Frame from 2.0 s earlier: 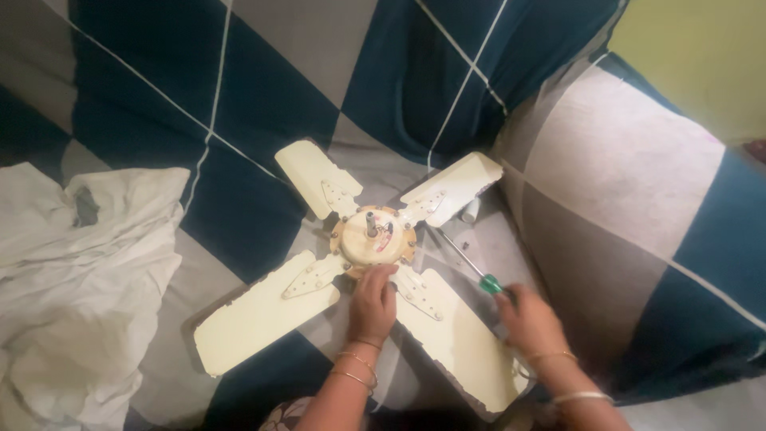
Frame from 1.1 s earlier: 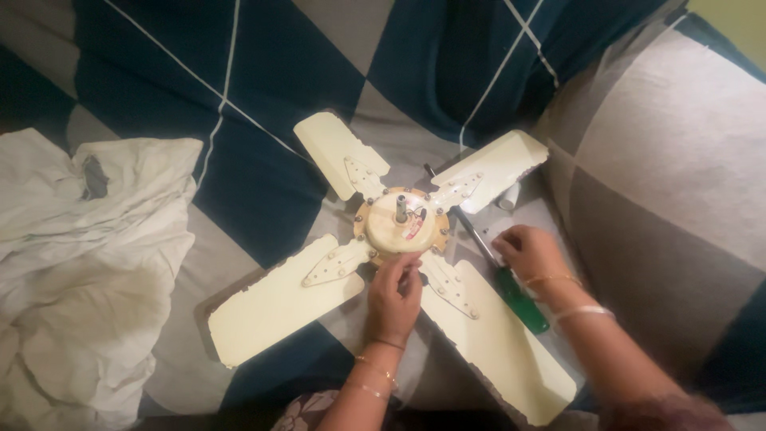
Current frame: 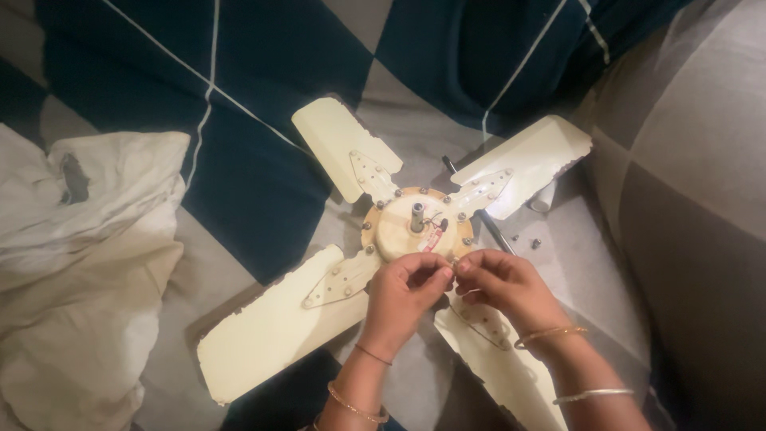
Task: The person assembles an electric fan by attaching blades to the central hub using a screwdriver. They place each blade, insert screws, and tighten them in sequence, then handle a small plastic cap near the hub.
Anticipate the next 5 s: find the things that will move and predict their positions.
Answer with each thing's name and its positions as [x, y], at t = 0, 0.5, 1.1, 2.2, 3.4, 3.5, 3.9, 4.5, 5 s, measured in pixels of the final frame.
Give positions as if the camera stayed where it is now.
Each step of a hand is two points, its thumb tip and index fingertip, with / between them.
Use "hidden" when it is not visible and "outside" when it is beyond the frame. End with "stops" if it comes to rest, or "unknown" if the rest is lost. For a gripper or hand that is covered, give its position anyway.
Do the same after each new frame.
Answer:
left hand: [447, 273]/[448, 269] [428, 271]/[430, 273] [438, 295]/[431, 298] [429, 289]/[418, 273] [436, 286]/[435, 272] [436, 285]/[435, 271] [437, 284]/[436, 269] [439, 277]/[437, 267] [433, 264]/[434, 262]
right hand: [466, 268]/[461, 274] [459, 276]/[454, 259] [460, 278]/[460, 267] [468, 274]/[475, 269] [466, 273]/[471, 267] [466, 270]/[472, 265] [466, 269]/[473, 264] [470, 264]/[472, 259] [452, 263]/[450, 253]

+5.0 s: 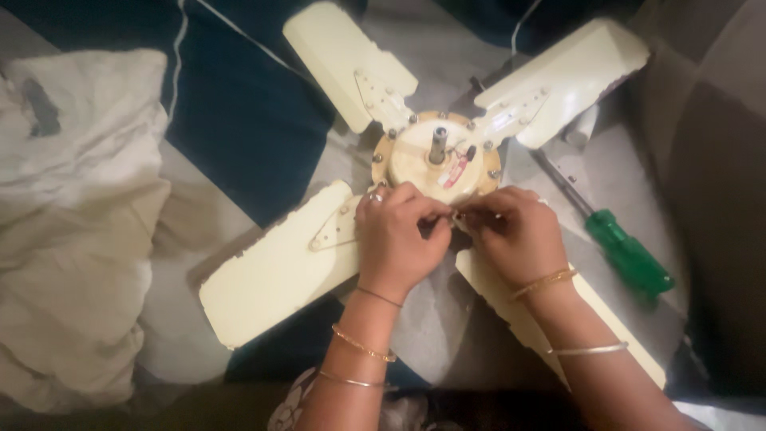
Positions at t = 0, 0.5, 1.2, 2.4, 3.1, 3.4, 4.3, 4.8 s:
small metal screw: [571, 180] [571, 180] [571, 180] [571, 180] hidden hidden [454, 220] [450, 220]
right hand: [467, 218]/[465, 207] [459, 218]/[458, 206] [458, 218]/[456, 200] [488, 199]/[487, 185] [570, 180]/[562, 164] [578, 148]/[586, 145] [464, 223]/[462, 205] [463, 229]/[456, 213]

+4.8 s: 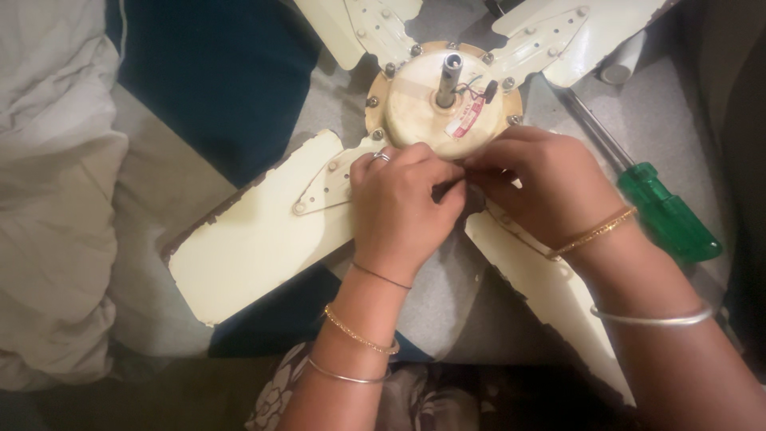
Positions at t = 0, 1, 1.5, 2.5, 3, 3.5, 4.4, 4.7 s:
right hand: [480, 182]/[473, 163] [482, 174]/[482, 156] [479, 176]/[477, 160] [479, 182]/[471, 163] [473, 183]/[470, 167] [471, 183]/[469, 172] [495, 184]/[485, 158] [594, 167]/[593, 139]

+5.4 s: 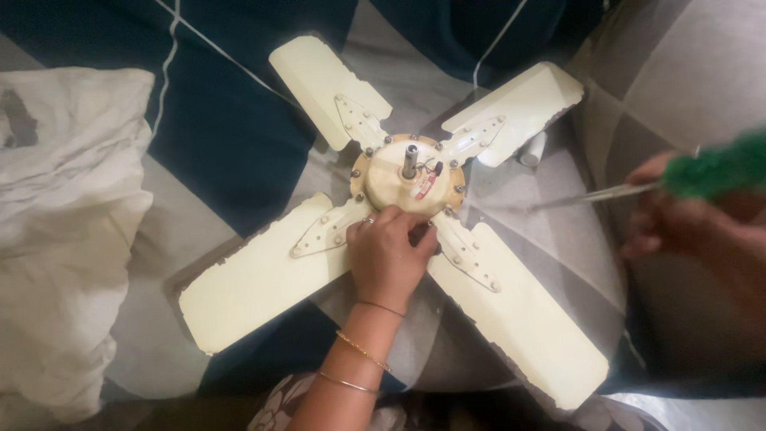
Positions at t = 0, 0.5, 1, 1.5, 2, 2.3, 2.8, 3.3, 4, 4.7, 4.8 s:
green-handled screwdriver: [668, 182] [618, 34] [608, 41] [626, 36] [663, 109] [713, 105] [605, 64] [585, 64] [530, 61] [503, 71] [499, 85]
left hand: [434, 231]/[426, 223] [441, 236]/[433, 231] [443, 236]/[437, 232] [447, 233]/[440, 230] [440, 231]/[432, 228] [441, 230]/[433, 228] [448, 231]/[440, 224] [450, 228]/[441, 227] [448, 231]/[441, 228] [449, 217]/[447, 206] [447, 220]/[445, 208]
right hand: [648, 199]/[625, 178] [618, 80]/[615, 77] [595, 56]/[589, 59] [614, 56]/[616, 61] [608, 123]/[641, 108] [641, 99]/[646, 98] [549, 89]/[583, 67] [536, 87]/[569, 69] [488, 110]/[531, 76] [514, 52]/outside [526, 37]/outside

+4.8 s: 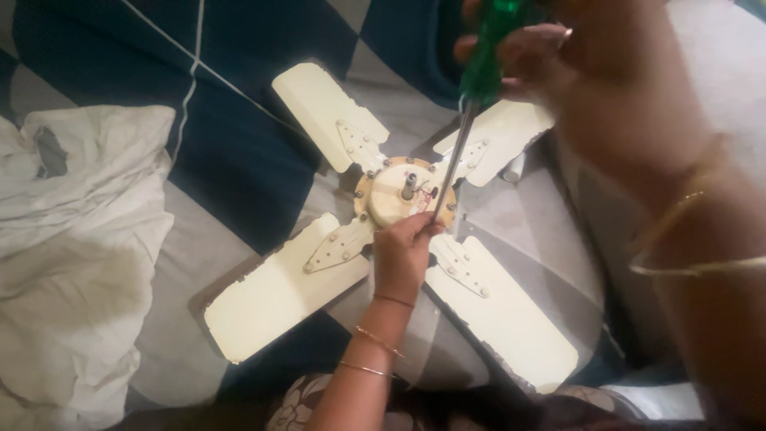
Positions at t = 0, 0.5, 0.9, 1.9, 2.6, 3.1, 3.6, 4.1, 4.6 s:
green-handled screwdriver: [478, 91] [502, 90] [530, 77] [511, 101] [492, 112] [509, 111] [526, 119] [516, 120] [530, 110]
left hand: [437, 225]/[434, 214] [430, 234]/[425, 216] [426, 235]/[423, 225] [425, 236]/[420, 222] [424, 239]/[420, 226] [425, 240]/[423, 226] stops
right hand: [502, 51]/outside [495, 59]/outside [492, 84]/outside [531, 53]/outside [513, 69]/outside [523, 71]/outside [545, 74]/[571, 57] [522, 49]/[544, 12] [543, 44]/[563, 6]

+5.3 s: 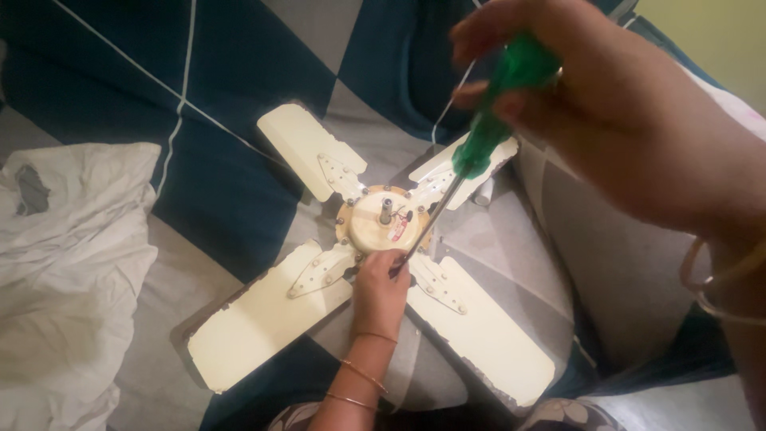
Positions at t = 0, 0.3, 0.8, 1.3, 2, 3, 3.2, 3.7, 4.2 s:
green-handled screwdriver: [469, 162] [477, 147] [475, 149] [483, 180] [499, 183] [546, 250] [561, 247] [549, 197] [539, 194]
left hand: [405, 266]/[403, 254] [408, 262]/[407, 250] [408, 264]/[408, 248] [413, 264]/[412, 253] [412, 267]/[411, 254] [403, 255]/[404, 241] [402, 251]/[400, 236] [412, 256]/[407, 245] [415, 255]/[411, 246]
right hand: [506, 103]/[484, 50] [496, 107]/[519, 61] [498, 113]/[515, 71] [543, 188]/[513, 146] [540, 189]/[545, 153] [562, 269]/[590, 267] [559, 259]/[606, 259] [575, 207]/[566, 193] [578, 199]/[594, 182]

